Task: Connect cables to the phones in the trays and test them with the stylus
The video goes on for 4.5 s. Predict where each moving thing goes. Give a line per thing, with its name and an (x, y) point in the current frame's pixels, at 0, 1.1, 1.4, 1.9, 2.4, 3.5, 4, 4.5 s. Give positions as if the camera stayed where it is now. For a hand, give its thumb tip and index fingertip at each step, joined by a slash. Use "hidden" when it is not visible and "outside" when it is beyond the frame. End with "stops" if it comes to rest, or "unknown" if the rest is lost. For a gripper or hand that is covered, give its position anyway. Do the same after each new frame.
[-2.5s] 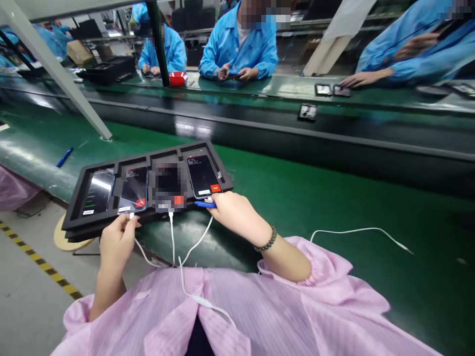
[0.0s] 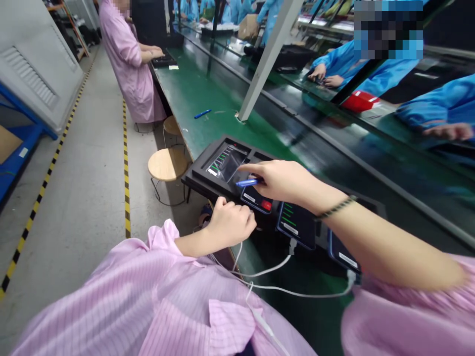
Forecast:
blue stylus: (249, 183) (234, 161) (231, 165) (221, 169) (221, 167) hidden (417, 275) (419, 275)
white multi-head charging cable: (241, 275) (217, 257) (213, 252) (209, 249) (209, 250) (245, 273) stops
smartphone with white label: (225, 163) (223, 168) (218, 173) (218, 174) (218, 174) (220, 166) stops
left hand: (251, 214)/(243, 220) (204, 188)/(201, 196) (204, 188)/(203, 193) (207, 189)/(205, 197) (212, 185)/(203, 201) (257, 208)/(256, 199) (300, 214)/(293, 201) (297, 240)/(289, 224)
right hand: (254, 184)/(240, 172) (236, 166)/(212, 157) (235, 172)/(209, 163) (235, 172)/(209, 164) (233, 173)/(211, 167) unknown

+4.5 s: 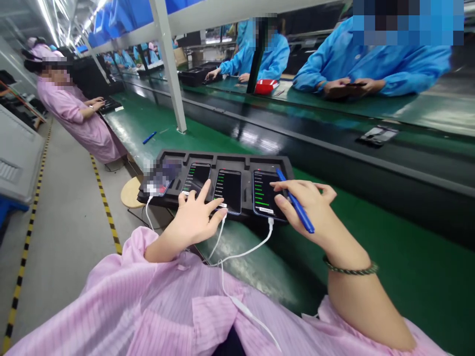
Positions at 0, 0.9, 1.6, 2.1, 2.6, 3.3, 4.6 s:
blue stylus: (295, 201) (243, 183) (329, 192) (305, 209) (295, 189) (304, 192) (305, 203)
white multi-head charging cable: (212, 261) (212, 261) (212, 261) (243, 256) (243, 240) (218, 233) (216, 258)
left hand: (223, 212)/(222, 202) (186, 172)/(188, 166) (194, 184)/(200, 172) (262, 245)/(246, 237) (279, 238)/(258, 231) (272, 224)/(264, 227) (224, 215)/(219, 218)
right hand: (277, 196)/(271, 192) (239, 189)/(234, 184) (303, 182)/(294, 185) (280, 201)/(272, 205) (280, 187)/(272, 185) (289, 190)/(279, 183) (286, 199)/(279, 194)

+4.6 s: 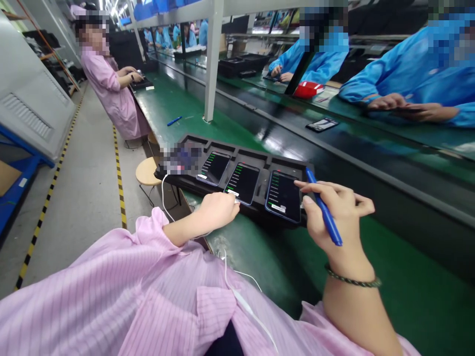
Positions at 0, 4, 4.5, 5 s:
blue stylus: (324, 207) hidden (234, 224) (265, 212)
white multi-head charging cable: (215, 242) (204, 241) (240, 238) (237, 198)
left hand: (235, 204)/(228, 206) (170, 175)/(167, 185) (231, 227)/(239, 222) (184, 158)/(183, 139)

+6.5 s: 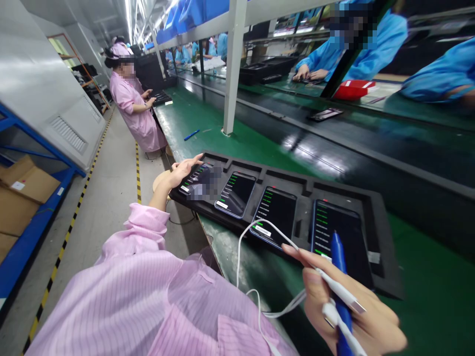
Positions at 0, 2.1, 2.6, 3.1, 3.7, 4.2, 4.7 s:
blue stylus: (341, 292) outside outside (447, 306) (450, 297) (369, 259) (277, 207)
white multi-head charging cable: (286, 242) (319, 299) (296, 307) stops
left hand: (192, 163)/(201, 156) (313, 290)/(343, 302) (270, 338)/(270, 289) (194, 204)/(194, 196) (196, 187)/(201, 182) (175, 172)/(185, 172) (175, 164)/(190, 170)
right hand: (300, 266)/(294, 257) outside outside (379, 259)/(364, 248) (402, 252)/(365, 244) (330, 229)/(313, 226) (267, 205)/(255, 198)

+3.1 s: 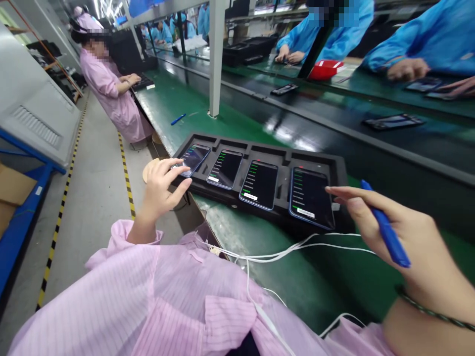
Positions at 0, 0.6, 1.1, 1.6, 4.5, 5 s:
blue stylus: (384, 224) (388, 221) (334, 205) (263, 176) hidden outside
white multi-head charging cable: (275, 256) (275, 256) (275, 256) (275, 256) (275, 256) (301, 250)
left hand: (188, 178)/(188, 172) (189, 163)/(193, 159) (167, 151)/(176, 153) (166, 145)/(181, 151) (397, 267)/(393, 238) (296, 288)/(310, 262)
right hand: (341, 199)/(331, 197) (358, 194)/(332, 196) (306, 186)/(293, 187) (254, 174)/(243, 171) unknown

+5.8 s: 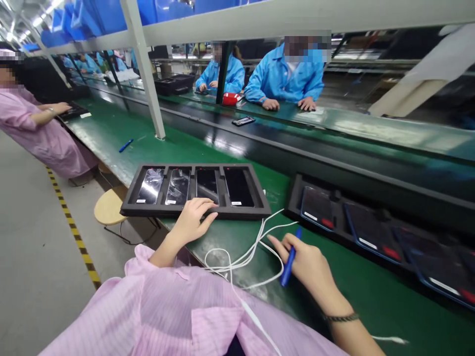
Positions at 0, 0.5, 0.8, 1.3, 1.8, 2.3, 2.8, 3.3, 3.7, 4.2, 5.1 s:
blue stylus: (291, 257) (268, 228) (282, 242) (271, 258) (253, 283) (173, 206) (141, 194) (142, 186) (152, 174) stops
white multi-head charging cable: (249, 252) (244, 259) (254, 272) (239, 260) (219, 243) (116, 252) (126, 240) (134, 227) (147, 224) (156, 222) (157, 218)
left hand: (219, 213)/(220, 208) (242, 224)/(243, 225) (250, 240)/(250, 242) (263, 228)/(265, 245) (210, 194)/(208, 204) (80, 208)/(90, 217) (118, 205)/(127, 214) (133, 211)/(131, 231) (147, 211)/(144, 230) (154, 210)/(152, 227) (154, 208)/(156, 223)
right hand: (263, 235)/(285, 250) (269, 233)/(269, 228) (277, 245)/(281, 239) unknown

